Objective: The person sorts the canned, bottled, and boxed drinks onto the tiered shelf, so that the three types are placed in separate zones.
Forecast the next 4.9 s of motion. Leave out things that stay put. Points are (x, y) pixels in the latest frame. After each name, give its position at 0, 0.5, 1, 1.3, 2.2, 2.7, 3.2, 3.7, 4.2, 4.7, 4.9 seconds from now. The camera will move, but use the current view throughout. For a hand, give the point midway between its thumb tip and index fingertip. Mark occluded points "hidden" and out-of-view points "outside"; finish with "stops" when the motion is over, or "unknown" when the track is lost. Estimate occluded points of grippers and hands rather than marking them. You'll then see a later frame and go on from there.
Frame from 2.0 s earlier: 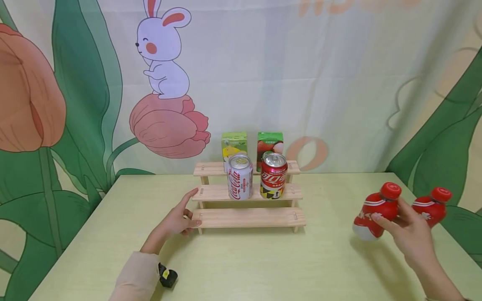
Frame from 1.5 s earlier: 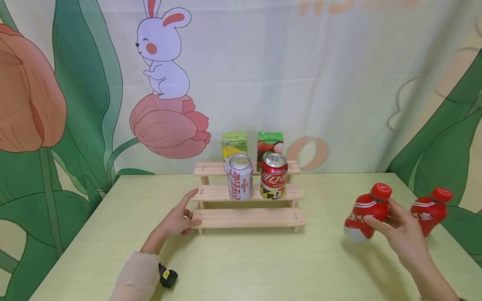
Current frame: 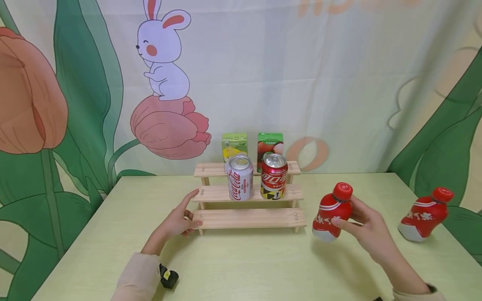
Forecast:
red and white drink bottle: (332, 213) (322, 214) (308, 212) (301, 208) (276, 205) (264, 204) (253, 203) (246, 202) (242, 202) stops
right hand: (330, 197) (318, 200) (306, 198) (300, 195) (276, 191) (264, 190) (253, 189) (245, 189) (243, 190) (247, 194) (252, 196)

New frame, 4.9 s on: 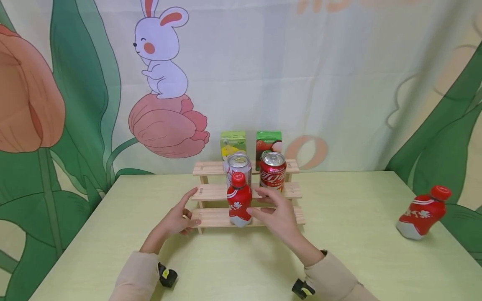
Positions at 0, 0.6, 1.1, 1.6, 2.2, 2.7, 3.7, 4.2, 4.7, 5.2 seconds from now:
right hand: (251, 195) (261, 202) (268, 204) (280, 205) (305, 202) (329, 197) (380, 186) (407, 183) (426, 186) (429, 189)

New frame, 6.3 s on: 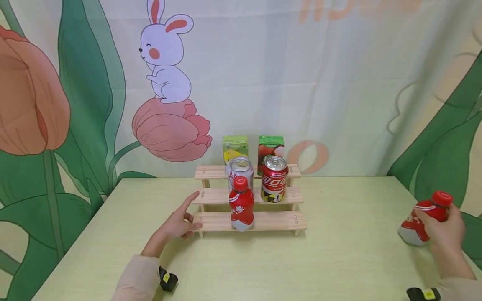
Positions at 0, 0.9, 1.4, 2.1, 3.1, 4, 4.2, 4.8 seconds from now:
red and white drink bottle: (425, 219) (428, 220) (427, 220) (422, 220) (402, 217) (376, 215) (370, 214) (346, 215)
right hand: (416, 198) (420, 200) (421, 202) (415, 199) (394, 198) (370, 198) (365, 198) (343, 199)

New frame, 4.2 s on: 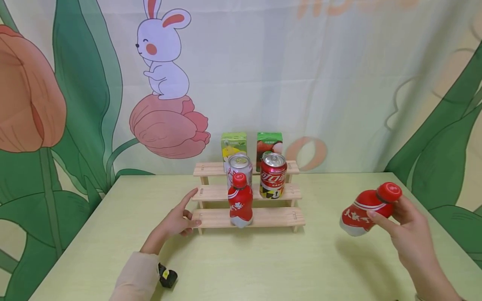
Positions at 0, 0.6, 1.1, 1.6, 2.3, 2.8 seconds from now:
red and white drink bottle: (368, 210) (345, 211) (328, 213) (309, 207) (288, 203) (280, 201)
right hand: (364, 194) (341, 195) (323, 196) (304, 192) (284, 188) (276, 185)

